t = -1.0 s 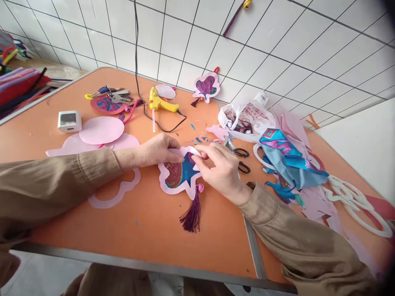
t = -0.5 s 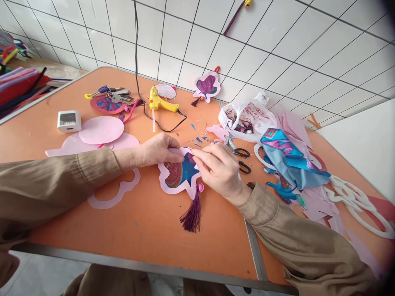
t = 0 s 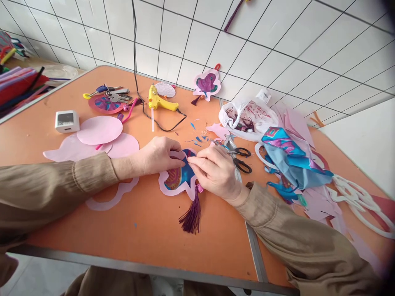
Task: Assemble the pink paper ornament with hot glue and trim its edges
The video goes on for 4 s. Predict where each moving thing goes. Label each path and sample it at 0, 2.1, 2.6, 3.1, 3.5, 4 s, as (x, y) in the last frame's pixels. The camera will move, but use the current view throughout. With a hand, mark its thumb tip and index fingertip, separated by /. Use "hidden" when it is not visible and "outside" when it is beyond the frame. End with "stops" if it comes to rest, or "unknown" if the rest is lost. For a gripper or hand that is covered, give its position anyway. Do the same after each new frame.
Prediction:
yellow hot glue gun: (159, 100) (231, 94) (232, 97) (232, 100) (232, 102) (244, 91)
small pink oval ornament with blue bell: (165, 90) (183, 108) (189, 114) (193, 121) (196, 124) (199, 125)
left hand: (179, 161)/(175, 161) (178, 161)/(173, 169) (180, 168)/(175, 173) (189, 136)/(183, 135) (194, 121)/(191, 115) (201, 110)/(195, 116)
right hand: (192, 158)/(187, 162) (223, 109)/(222, 125) unknown

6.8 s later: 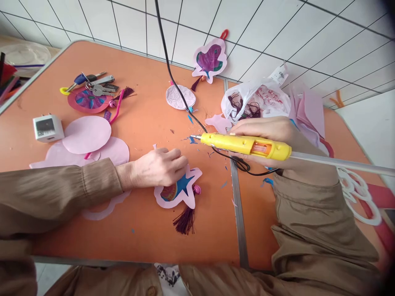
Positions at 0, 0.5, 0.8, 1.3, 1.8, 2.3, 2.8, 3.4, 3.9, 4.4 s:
yellow hot glue gun: (244, 146) (217, 158) (205, 159) (201, 161) (204, 158) (208, 154) (209, 156) (204, 158) (206, 158) (211, 157)
left hand: (181, 163)/(173, 170) (168, 177)/(168, 181) (168, 180)/(166, 186) (170, 182)/(161, 191) stops
right hand: (228, 149)/(230, 147) (218, 154)/(229, 158) (211, 154)/(220, 158) (202, 159)/(216, 159) (211, 155)/(221, 154) (213, 154)/(227, 152) (210, 155)/(226, 156) stops

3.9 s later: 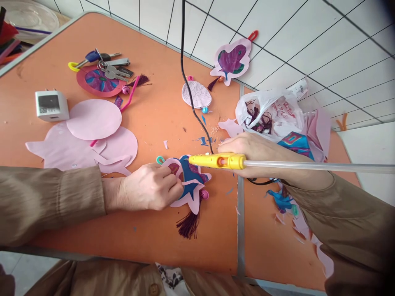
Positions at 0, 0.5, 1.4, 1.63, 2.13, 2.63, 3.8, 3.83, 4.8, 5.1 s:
yellow hot glue gun: (218, 161) (223, 161) (232, 160) (233, 164) (232, 164) (232, 165) (269, 139) (268, 133) (177, 98) (164, 93)
left hand: (176, 179)/(168, 188) (177, 181)/(168, 190) (176, 180)/(169, 188) (177, 180)/(168, 188) (178, 180)/(168, 189) (178, 180)/(168, 190) (176, 181)/(168, 189) (176, 181)/(168, 190) (176, 178)/(171, 186) (177, 174)/(175, 181)

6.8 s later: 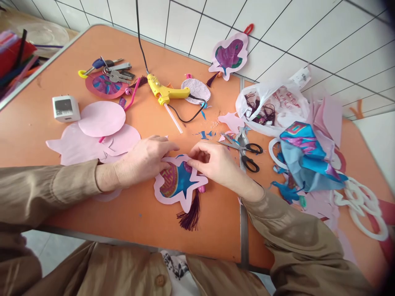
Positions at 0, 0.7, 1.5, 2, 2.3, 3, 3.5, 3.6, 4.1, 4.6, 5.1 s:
pink paper ornament with blue fabric center and tassel: (177, 180) (174, 181) (174, 182) (172, 182) (171, 182) (171, 182) (169, 182) (169, 182) (169, 181) (174, 181) (176, 177)
left hand: (165, 160)/(175, 150) (168, 159)/(175, 152) (176, 161)/(177, 165) (175, 161)/(175, 166) (177, 161)/(176, 166) (175, 163)/(177, 167) (177, 164)/(175, 166) (176, 163)/(174, 166) (180, 162)/(169, 168) (180, 161)/(175, 167) (180, 161)/(176, 164)
right hand: (186, 160)/(191, 160) (190, 162)/(198, 169) (187, 161)/(194, 168) (183, 162)/(191, 166) (182, 162)/(190, 164) (182, 158)/(187, 167) (183, 158)/(188, 167) (183, 158)/(188, 167) (184, 157)/(190, 166) (185, 156)/(192, 167) (190, 154)/(195, 165)

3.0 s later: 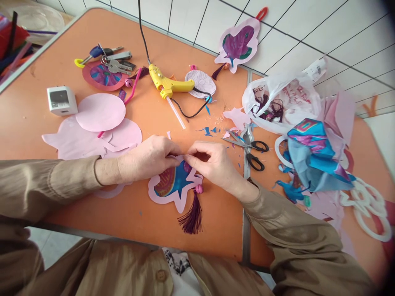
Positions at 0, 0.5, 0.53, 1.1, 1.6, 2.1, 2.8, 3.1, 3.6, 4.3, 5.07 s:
pink paper ornament with blue fabric center and tassel: (173, 180) (171, 180) (171, 180) (171, 179) (176, 179) (178, 175) (179, 171) (182, 171) (182, 170) (181, 187) (177, 181)
left hand: (177, 160)/(179, 164) (179, 161)/(177, 163) (179, 160)/(176, 164) (182, 159)/(171, 165) (183, 159)/(177, 165) (183, 158)/(178, 161) (192, 157)/(180, 158) (194, 153)/(179, 156) (191, 157)/(183, 159) (199, 180)/(179, 174) (194, 179)/(178, 165)
right hand: (184, 155)/(190, 165) (186, 155)/(191, 165) (186, 155)/(191, 165) (187, 154)/(193, 164) (188, 153)/(195, 165) (194, 151)/(198, 163) (196, 150)/(198, 160) (197, 148)/(202, 159) (200, 153)/(202, 163) (197, 166)/(202, 175) (205, 157)/(214, 172)

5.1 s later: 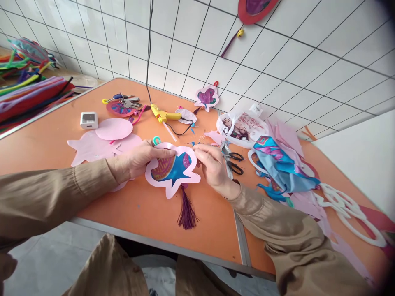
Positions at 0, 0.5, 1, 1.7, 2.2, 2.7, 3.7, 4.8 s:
pink paper ornament with blue fabric center and tassel: (172, 168) (172, 164) (170, 173) (176, 168) (175, 167) (175, 175) (179, 179) (175, 179)
left hand: (183, 158)/(172, 155) (181, 147)/(173, 151) (183, 161)/(172, 159) (185, 160)/(175, 162) (186, 153)/(175, 160) unknown
right hand: (191, 148)/(199, 163) (188, 151)/(198, 163) (181, 158)/(191, 169) (191, 152)/(192, 154) (186, 152)/(185, 154) (181, 155)/(181, 158) (181, 165)/(185, 161) (176, 163)/(182, 163)

